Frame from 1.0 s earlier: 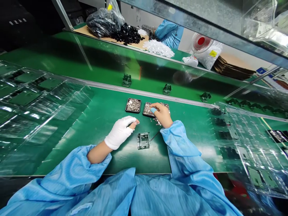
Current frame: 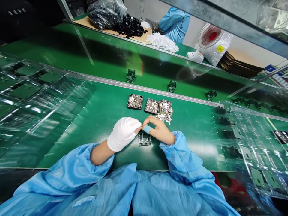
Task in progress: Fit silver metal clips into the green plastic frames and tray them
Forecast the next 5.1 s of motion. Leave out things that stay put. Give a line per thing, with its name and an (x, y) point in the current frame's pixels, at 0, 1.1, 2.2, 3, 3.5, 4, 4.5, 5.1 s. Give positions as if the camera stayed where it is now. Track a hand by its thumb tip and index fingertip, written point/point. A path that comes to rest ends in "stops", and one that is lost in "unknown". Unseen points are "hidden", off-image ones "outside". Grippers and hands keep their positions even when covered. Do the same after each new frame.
green plastic frame: (144, 139) (139, 134) (139, 133) (138, 137) (141, 129) (140, 134) stops
dark L-shaped hex key: (166, 126) (166, 126) (166, 126) (166, 126) (156, 135) (149, 130) stops
left hand: (141, 127)/(139, 127) (143, 138)/(143, 127) (143, 137)/(143, 125) (140, 128)/(139, 129) (137, 134)/(139, 122) (136, 139)/(138, 126) stops
right hand: (144, 127)/(145, 128) (148, 132)/(146, 133) (147, 130)/(144, 130) (145, 133)/(141, 131) (158, 133)/(152, 132) (155, 135)/(148, 133) (153, 135)/(147, 134) (155, 138)/(148, 136)

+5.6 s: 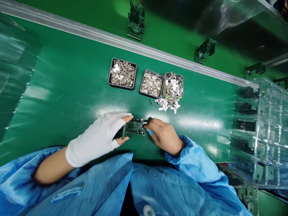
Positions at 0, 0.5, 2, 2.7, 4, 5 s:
green plastic frame: (134, 127) (134, 127) (139, 136) (139, 136) (138, 134) (139, 134)
dark L-shaped hex key: (145, 124) (146, 125) (187, 158) stops
left hand: (128, 135)/(132, 117) (129, 135)/(133, 117) (134, 147)/(137, 117) (129, 134)/(131, 114) (136, 124)/(141, 118) (117, 112)/(116, 99)
right hand: (153, 130)/(144, 129) (153, 132)/(144, 130) (178, 110)/(173, 109) (180, 112)/(177, 111) (142, 124)/(141, 127) (152, 122)/(150, 111)

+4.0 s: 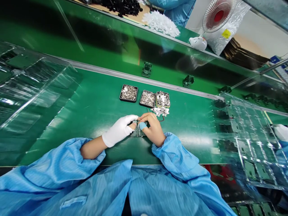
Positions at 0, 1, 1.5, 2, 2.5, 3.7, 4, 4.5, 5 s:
green plastic frame: (139, 129) (140, 129) (133, 115) (95, 49) (105, 58) stops
green plastic frame: hidden hidden hidden hidden hidden outside outside (133, 132) (139, 131)
left hand: (137, 123)/(140, 121) (126, 111)/(125, 105) (134, 123)/(131, 109) (101, 53)/(92, 47) unknown
right hand: (141, 122)/(141, 124) (148, 119)/(146, 113) (137, 115)/(138, 106) (143, 129)/(138, 125) (156, 124)/(148, 123) (153, 128)/(150, 128) (148, 127)/(145, 124) (131, 139)/(128, 118) (132, 139)/(130, 120)

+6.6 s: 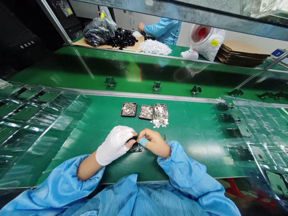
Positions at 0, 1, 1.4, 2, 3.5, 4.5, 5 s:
green plastic frame: (136, 147) (136, 147) (136, 147) (136, 147) (133, 141) (130, 145) (133, 143)
left hand: (133, 140)/(134, 137) (138, 137)/(136, 141) (138, 138)/(136, 141) (139, 140)/(138, 140) (136, 148)/(133, 132) (137, 150)/(136, 138) (134, 140)/(137, 135)

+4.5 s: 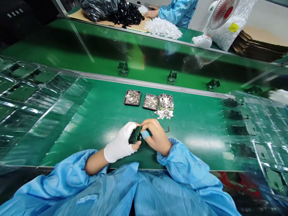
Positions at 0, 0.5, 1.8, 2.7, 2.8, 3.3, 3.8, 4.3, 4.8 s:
left hand: (142, 140)/(141, 127) (138, 130)/(142, 125) (130, 121)/(130, 113) (134, 129)/(134, 131) (134, 131)/(134, 131) (141, 137)/(139, 123) (140, 138)/(140, 125) (139, 138)/(141, 129) (138, 134)/(139, 125)
right hand: (145, 131)/(142, 133) (143, 131)/(142, 132) (155, 102)/(152, 103) (137, 129)/(135, 129) (137, 131)/(137, 133) (144, 128)/(143, 129) (144, 129)/(141, 130) (147, 131)/(141, 132) (145, 130)/(141, 131)

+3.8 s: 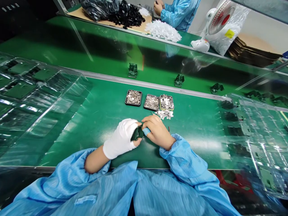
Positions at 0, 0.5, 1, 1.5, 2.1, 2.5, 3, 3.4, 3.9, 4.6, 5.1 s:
green plastic frame: (138, 133) (139, 135) (137, 133) (138, 138) (141, 126) (142, 129) (142, 131) (142, 131) (140, 128) (141, 131) (142, 134)
dark L-shaped hex key: (169, 129) (169, 129) (169, 129) (169, 129) (151, 126) (155, 125) (151, 124) (152, 126) (155, 121) (163, 125) (172, 128)
left hand: (141, 137)/(141, 125) (141, 138)/(142, 128) (140, 133)/(141, 125) (137, 129)/(136, 134) (140, 131)/(137, 116) (137, 135)/(137, 121) (135, 137)/(138, 123) (136, 137)/(138, 123) (136, 135)/(136, 122) (140, 138)/(142, 123) (141, 122)/(138, 123)
right hand: (145, 129)/(142, 130) (148, 131)/(143, 132) (146, 130)/(142, 131) (146, 133)/(140, 132) (153, 127)/(149, 126) (161, 130)/(155, 129) (156, 132)/(151, 131) (156, 133)/(151, 132) (155, 129)/(152, 128) (154, 115)/(154, 114) (147, 124)/(143, 124)

